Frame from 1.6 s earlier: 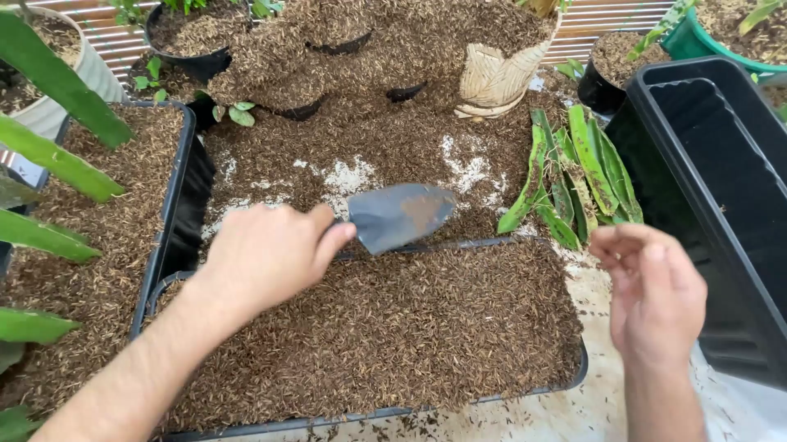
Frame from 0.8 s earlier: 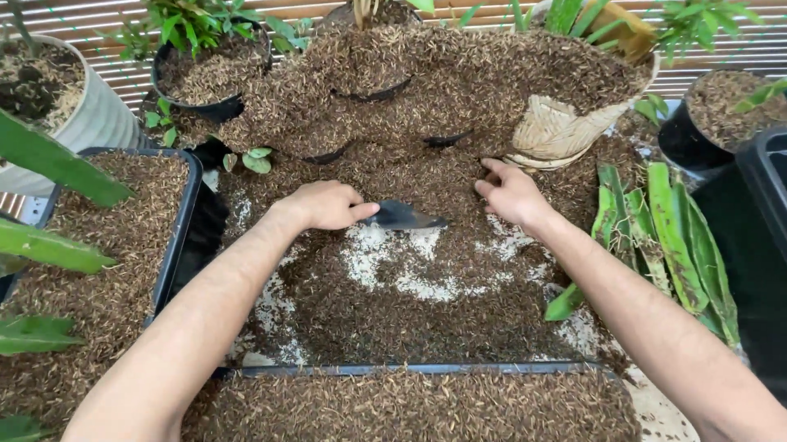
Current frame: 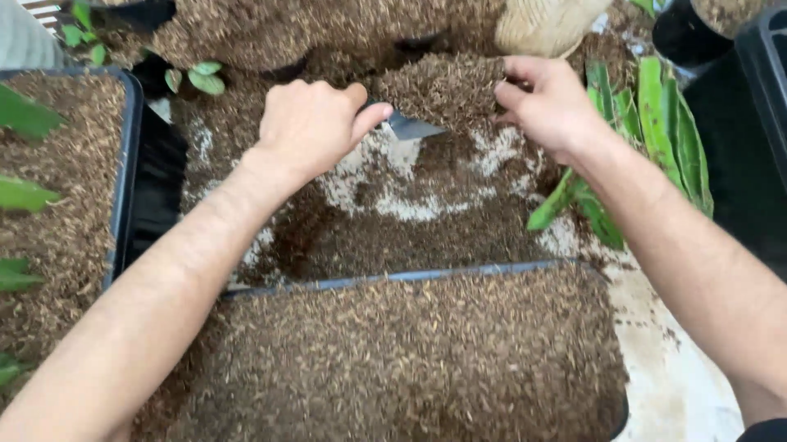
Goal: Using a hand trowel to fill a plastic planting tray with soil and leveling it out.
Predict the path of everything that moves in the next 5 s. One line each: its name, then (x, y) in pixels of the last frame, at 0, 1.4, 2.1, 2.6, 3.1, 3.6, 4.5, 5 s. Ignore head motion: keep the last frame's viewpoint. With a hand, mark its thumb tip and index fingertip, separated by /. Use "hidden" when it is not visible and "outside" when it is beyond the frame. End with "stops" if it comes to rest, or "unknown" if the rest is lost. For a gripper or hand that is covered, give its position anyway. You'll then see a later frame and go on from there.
dark metal hand trowel: (403, 123) (418, 376) (353, 367) (288, 369) (274, 178) (216, 148) (230, 145) (260, 138)
left hand: (392, 110)/(346, 118) (426, 374)/(357, 373) (354, 385)/(275, 413) (282, 398)/outside (265, 173)/(227, 201) (202, 168)/(198, 188) (232, 165)/(199, 173) (258, 156)/(230, 166)
right hand: (498, 96)/(503, 57) (588, 352)/(568, 314) (579, 340)/(563, 309) (593, 261)/(581, 236) (489, 134)/(488, 122) (475, 112)/(475, 99) (459, 107)/(463, 79) (458, 107)/(460, 80)

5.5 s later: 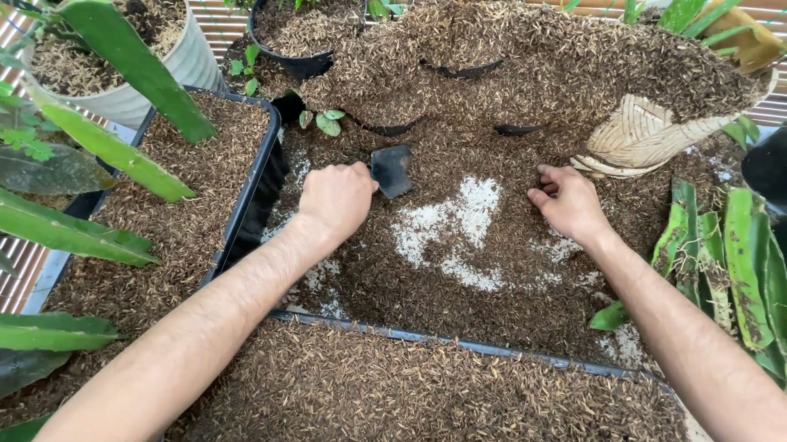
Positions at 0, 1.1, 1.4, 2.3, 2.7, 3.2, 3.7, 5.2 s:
dark metal hand trowel: (385, 174) (453, 188) (460, 197) (394, 397) (344, 386) (311, 384) (286, 382) (637, 206)
left hand: (376, 190)/(352, 187) (451, 194)/(439, 186) (458, 201)/(437, 201) (377, 403)/(337, 381) (332, 398)/(297, 374) (282, 401)/(243, 384) (246, 398)/(193, 404) (554, 302)/(560, 273)
right hand: (532, 199)/(540, 173) (523, 200)/(530, 174) (536, 214)/(542, 189) outside/(533, 400) outside/(489, 421) outside/(533, 414) outside/(603, 425) (577, 254)/(566, 254)

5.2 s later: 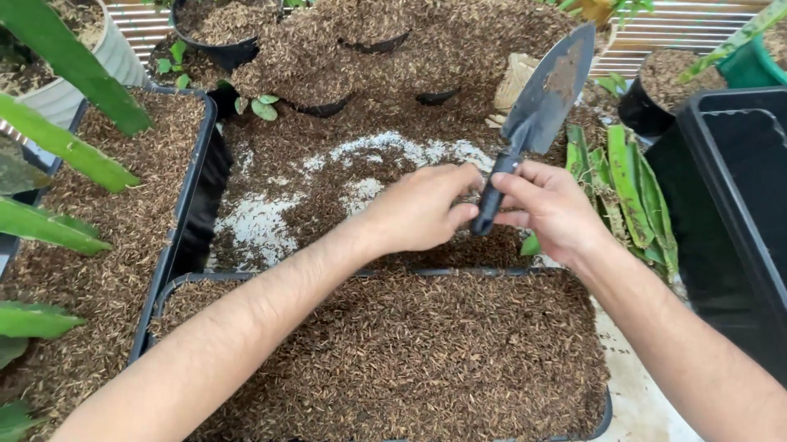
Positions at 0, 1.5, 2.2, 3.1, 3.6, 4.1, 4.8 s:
dark metal hand trowel: (526, 128) (424, 208) (443, 213) (317, 312) (291, 288) (480, 172) (386, 202)
left hand: (474, 212)/(478, 191) (363, 235)/(383, 185) (370, 235)/(390, 171) (219, 377)/(210, 303) (132, 332)/(130, 285) (304, 211)/(305, 176) (268, 159)/(252, 134)
right hand: (490, 176)/(484, 181) (456, 226)/(455, 224) (480, 232)/(481, 240) (363, 333)/(351, 293) (353, 310)/(336, 268) (507, 191)/(511, 184) (411, 204)/(419, 217)

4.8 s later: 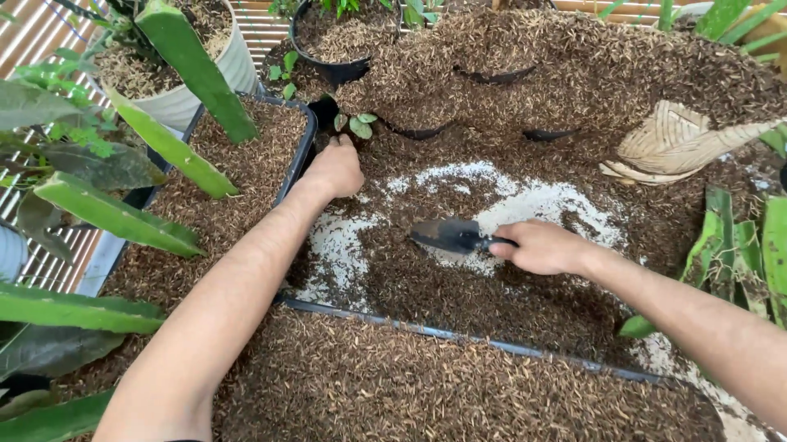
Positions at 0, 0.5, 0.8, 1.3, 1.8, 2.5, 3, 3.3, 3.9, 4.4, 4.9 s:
dark metal hand trowel: (467, 238) (421, 189) (420, 195) (470, 254) (370, 394) (446, 410) (488, 410) (546, 410) (659, 432) (705, 358) (523, 274)
left hand: (354, 171)/(341, 143) (362, 146)/(359, 148) (369, 159)/(380, 142) (359, 221)/(401, 167) (210, 397)/(240, 335) (256, 432)/(289, 363) outside/(339, 389) outside/(371, 398) outside/(423, 417) (397, 441)/(411, 383) (334, 211)/(341, 210)
right hand: (496, 247)/(500, 260) (434, 205)/(449, 215) (436, 210)/(445, 217) (502, 267)/(517, 266) (401, 410)/(416, 392) outside/(490, 380) outside/(537, 376) outside/(595, 385) outside/(744, 423) (782, 419)/(783, 359) (557, 284)/(553, 282)

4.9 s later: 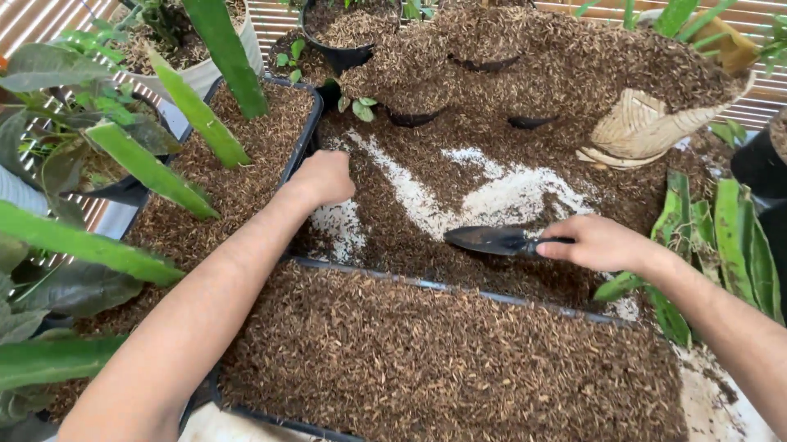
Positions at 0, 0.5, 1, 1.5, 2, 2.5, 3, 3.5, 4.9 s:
dark metal hand trowel: (510, 242) (426, 225) (457, 169) (474, 187) (605, 341) (638, 384) (638, 376) (713, 380) (741, 390)
left hand: (338, 184)/(343, 185) (397, 183)/(381, 145) (409, 156)/(394, 131) (422, 178)/(412, 147) (500, 351)/(494, 283) (491, 392)/(497, 335) (495, 376)/(524, 337) (532, 406)/(555, 365) (533, 422)/(549, 372)
right hand: (540, 248)/(537, 250) (453, 235)/(452, 236) (479, 178)/(484, 178) (504, 196)/(511, 196) (661, 372)/(658, 344) (699, 414)/(702, 385) (699, 410)/(693, 367) (785, 427)/(775, 372) outside

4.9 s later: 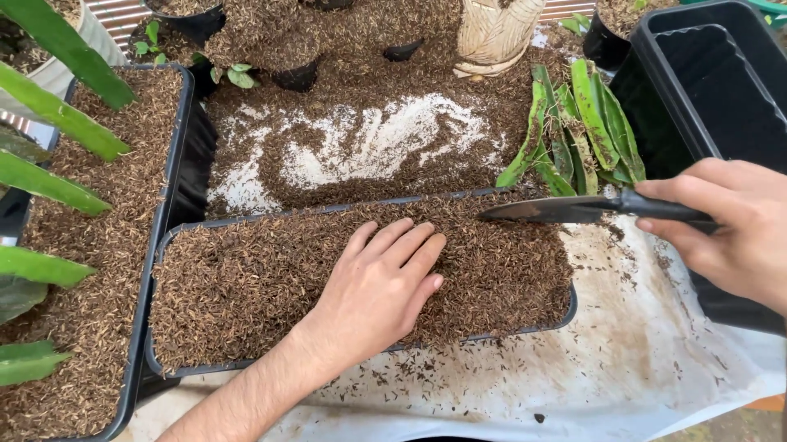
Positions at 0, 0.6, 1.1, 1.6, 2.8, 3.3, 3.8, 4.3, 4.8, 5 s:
dark metal hand trowel: (595, 206) (480, 164) (427, 259) (437, 296) (462, 237) (455, 242) (453, 224) (432, 225) (438, 220) (468, 250)
left hand: (439, 282)/(442, 237) (510, 229)/(520, 231) (403, 275)/(368, 282) (428, 307)/(389, 310) (458, 248)/(414, 246) (454, 263)/(411, 246) (445, 242)/(464, 222) (421, 242)/(443, 222) (427, 237)/(444, 218) (455, 273)/(478, 242)
right hand: (643, 221)/(643, 185) (481, 273)/(490, 217) (605, 262)/(597, 254) (571, 249)/(568, 238) (586, 247)/(567, 237) (586, 247)/(568, 235) (581, 250)/(568, 238) (581, 249)/(567, 238) (594, 248)/(576, 232) (602, 250)/(578, 234)

